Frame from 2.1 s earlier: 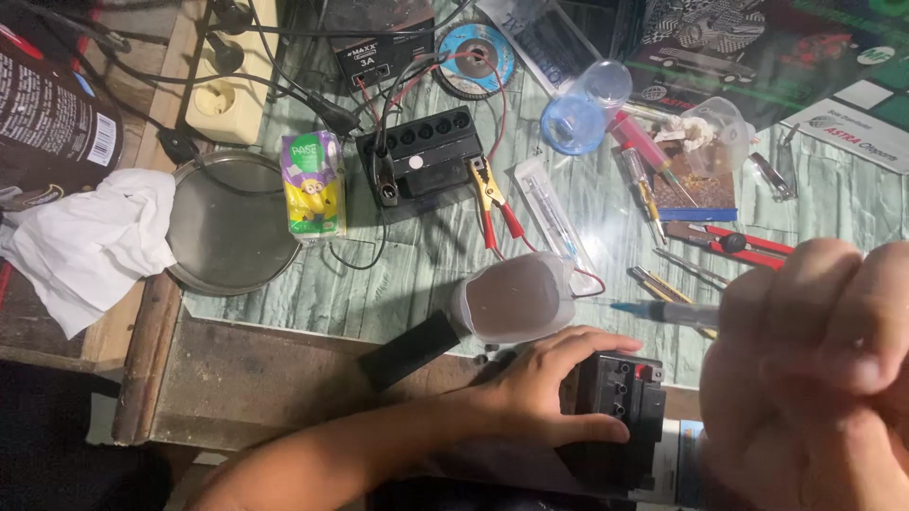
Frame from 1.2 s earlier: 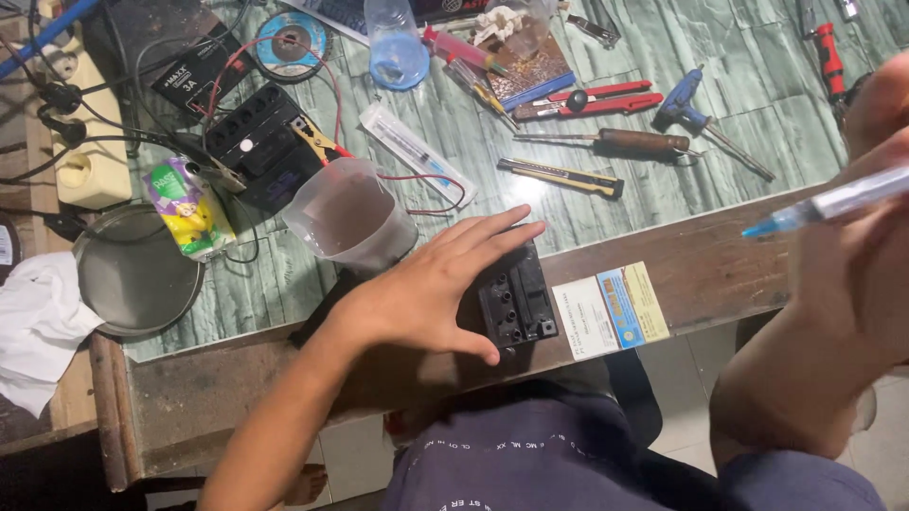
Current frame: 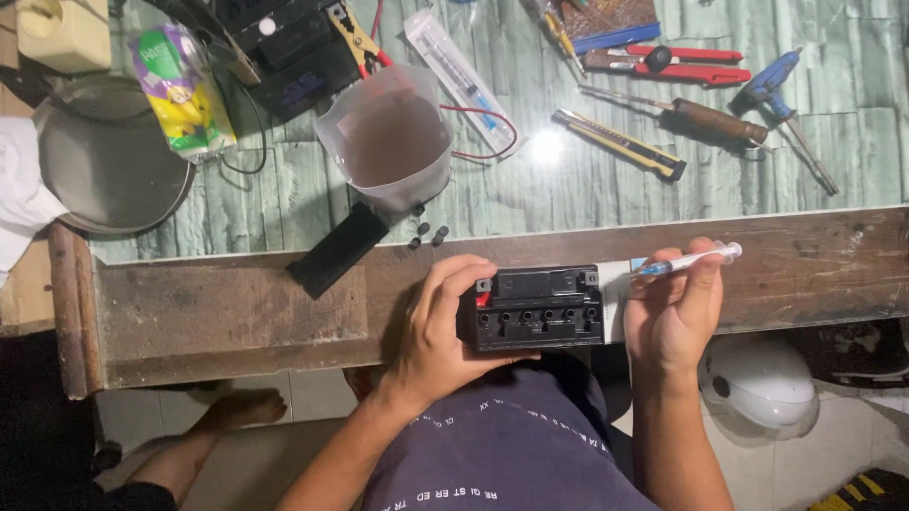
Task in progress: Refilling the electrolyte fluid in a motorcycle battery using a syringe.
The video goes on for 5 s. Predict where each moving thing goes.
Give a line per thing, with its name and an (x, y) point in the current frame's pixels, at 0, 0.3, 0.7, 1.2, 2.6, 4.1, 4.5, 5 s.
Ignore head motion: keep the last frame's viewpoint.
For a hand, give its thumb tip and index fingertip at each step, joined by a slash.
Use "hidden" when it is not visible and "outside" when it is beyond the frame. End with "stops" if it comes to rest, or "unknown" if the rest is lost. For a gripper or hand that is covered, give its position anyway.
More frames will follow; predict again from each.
clear syringe with blue needle hub: (690, 261) (702, 315) (621, 338) (584, 340) (543, 325) (557, 358) (556, 358) (561, 368)
black motorcycle battery with red terminal: (537, 308) (524, 280) (522, 277) (517, 279) stops
left hand: (535, 353)/(490, 264) (520, 330)/(475, 246) (510, 324)/(473, 247) (507, 322)/(472, 251) (549, 328)/(557, 315) (536, 389)/(509, 412) (534, 378)/(510, 418) (527, 412)/(530, 438)
right hand: (719, 259)/(696, 249) (722, 305)/(712, 280) (608, 368)/(643, 323) (560, 371)/(598, 318) (540, 344)/(530, 304) (522, 341)/(534, 311) stops

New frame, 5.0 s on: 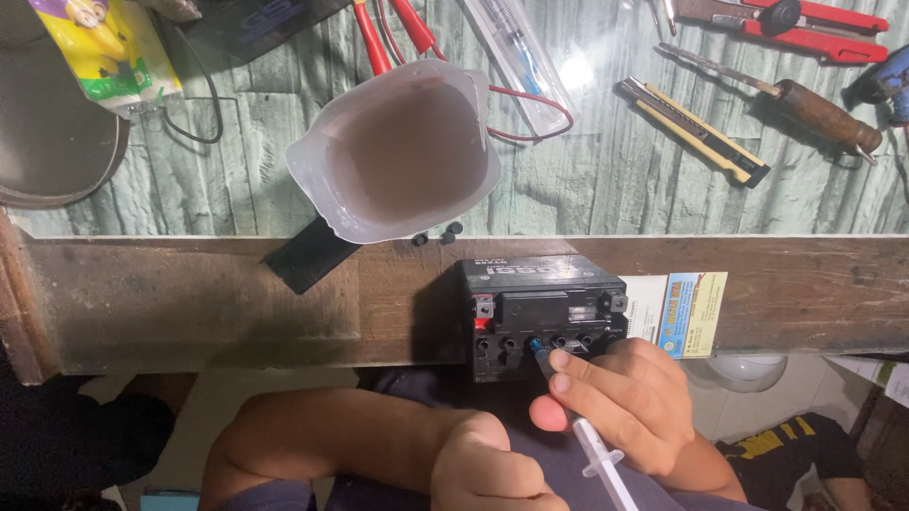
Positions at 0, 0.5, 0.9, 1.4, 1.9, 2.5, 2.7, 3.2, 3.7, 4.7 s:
left hand: (534, 470)/(531, 486) (543, 484)/(519, 487) (511, 484)/(494, 491) unknown

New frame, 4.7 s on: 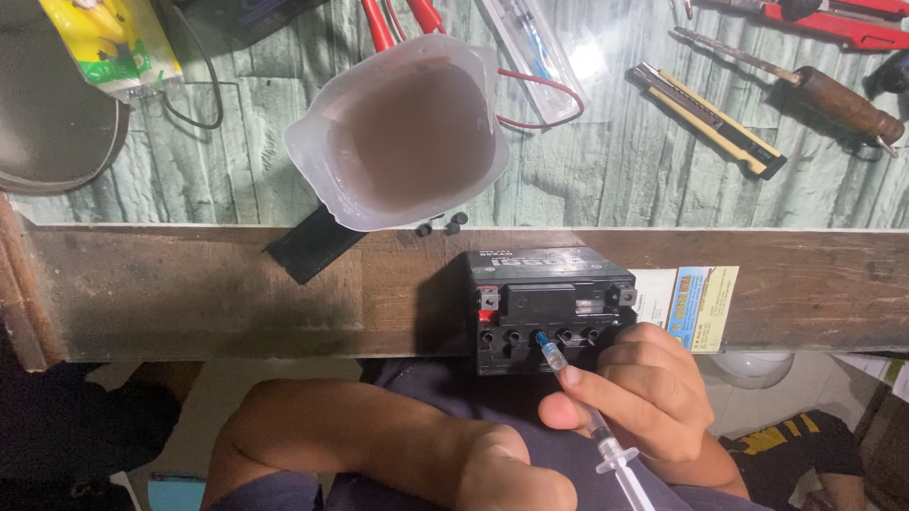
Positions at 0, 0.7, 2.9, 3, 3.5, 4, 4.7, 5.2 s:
clear syringe with blue needle hub: (598, 429) (602, 437) (602, 434) (615, 432) (739, 457) outside outside outside
black motorcycle battery with red terminal: (551, 311) (551, 311) (551, 311) (551, 311) (551, 311) (562, 353) (565, 356) (571, 365)
right hand: (538, 404)/(571, 369) (543, 422)/(573, 377) (543, 405)/(571, 373) (554, 405)/(584, 373) (666, 433)/(765, 426) outside/(833, 372) (790, 453)/outside unknown

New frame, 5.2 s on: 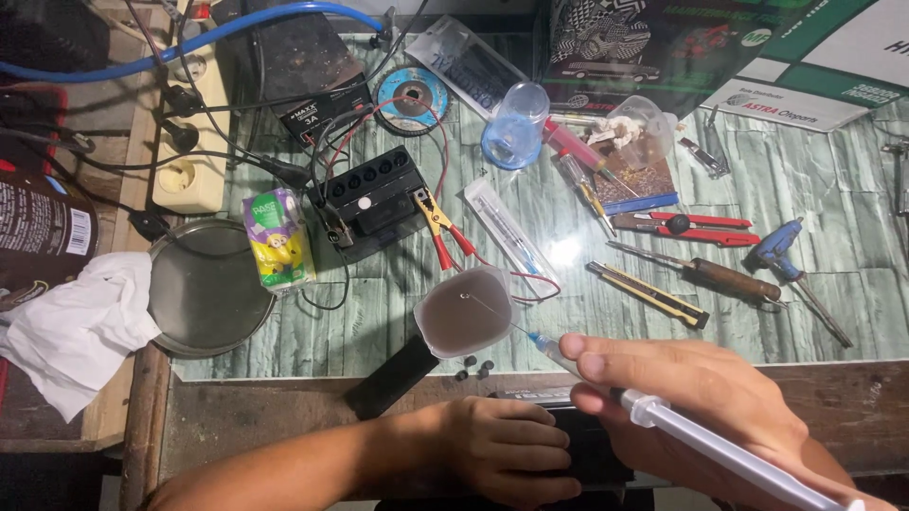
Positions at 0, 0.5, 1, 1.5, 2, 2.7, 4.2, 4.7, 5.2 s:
clear syringe with blue needle hub: (668, 420) (678, 425) (686, 434) (664, 431) (649, 422) (647, 409) (651, 461) (613, 444) (611, 450)
black motorcycle battery with red terminal: (571, 443) (574, 440) (573, 437) (570, 437) (569, 437) (571, 437) (570, 393) stops
left hand: (550, 494)/(570, 484) (547, 490)/(570, 486) (550, 479)/(570, 482) (550, 477)/(570, 481) (551, 477)/(569, 482) (550, 474)/(570, 479) (637, 436)/(628, 392) (613, 455)/(619, 413) (600, 461)/(598, 445)
right hand: (597, 417)/(593, 357) (629, 434)/(609, 361) (651, 413)/(639, 418) (707, 436)/(622, 380) (740, 463)/(619, 388) (702, 424)/(636, 379) (623, 465)/(663, 433) (591, 452)/(609, 424) (583, 448)/(599, 422)

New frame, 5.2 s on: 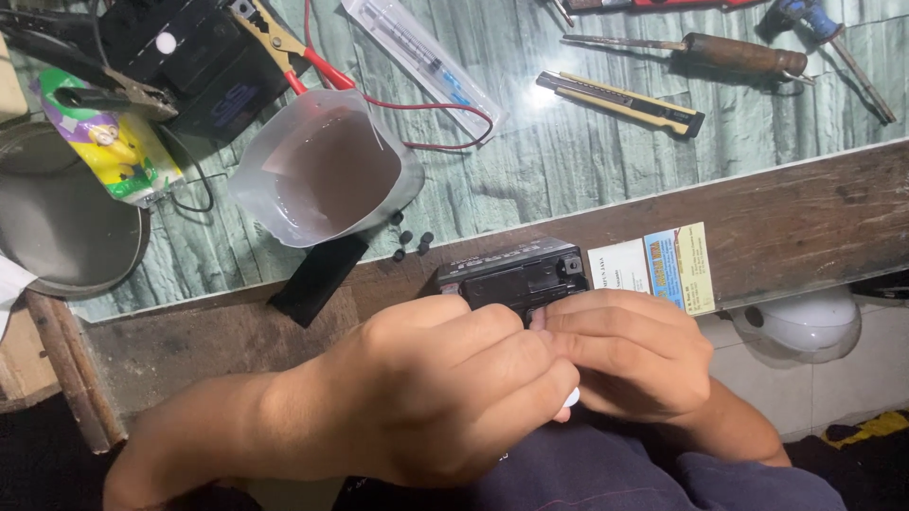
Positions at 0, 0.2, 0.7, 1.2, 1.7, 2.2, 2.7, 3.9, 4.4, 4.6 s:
left hand: (529, 405)/(528, 382) (550, 400)/(553, 371) (561, 409)/(579, 377) (572, 410)/(571, 390) (544, 436)/(565, 417) (509, 455)/(544, 450) (510, 458)/(548, 450) (510, 456)/(538, 451) (524, 453)/(548, 450) (524, 452)/(552, 448)

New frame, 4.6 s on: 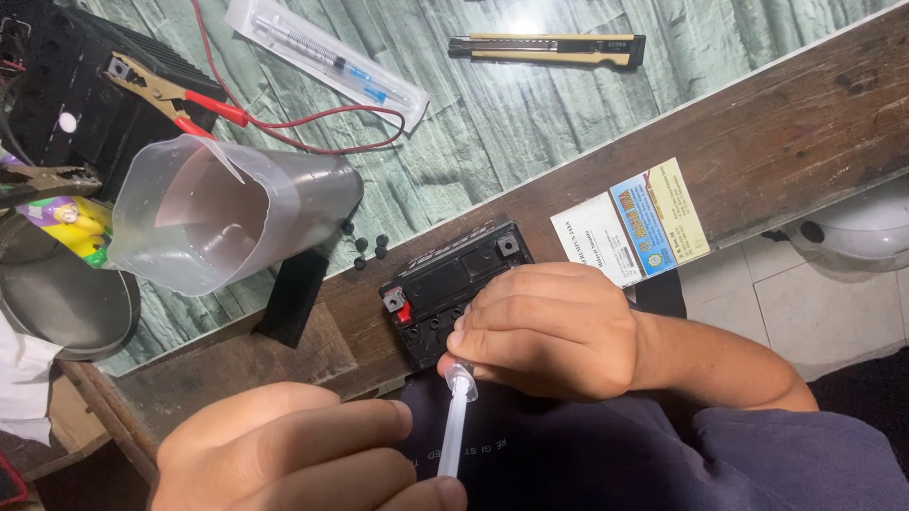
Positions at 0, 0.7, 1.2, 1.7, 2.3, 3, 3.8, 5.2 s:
clear syringe with blue needle hub: (459, 396) (460, 397) (468, 402) (459, 414) (459, 414) (459, 414) (413, 386) (386, 463)
black motorcycle battery with red terminal: (453, 290) (453, 290) (453, 290) (453, 290) (466, 306) (456, 374) (442, 366) (439, 342)
left hand: (441, 483)/(456, 483) (443, 479)/(457, 486) (464, 487)/(460, 464) outside (475, 394)/(347, 270) (405, 406)/(293, 352) (445, 340)/(417, 283) (444, 294)/(441, 269)
right hand: (449, 369)/(457, 337) (452, 371)/(458, 338) (457, 364)/(467, 339) (544, 404)/(554, 286) (569, 187)/(556, 147) (572, 202)/(548, 165) (409, 368)/(380, 356) (377, 437)/(337, 408)

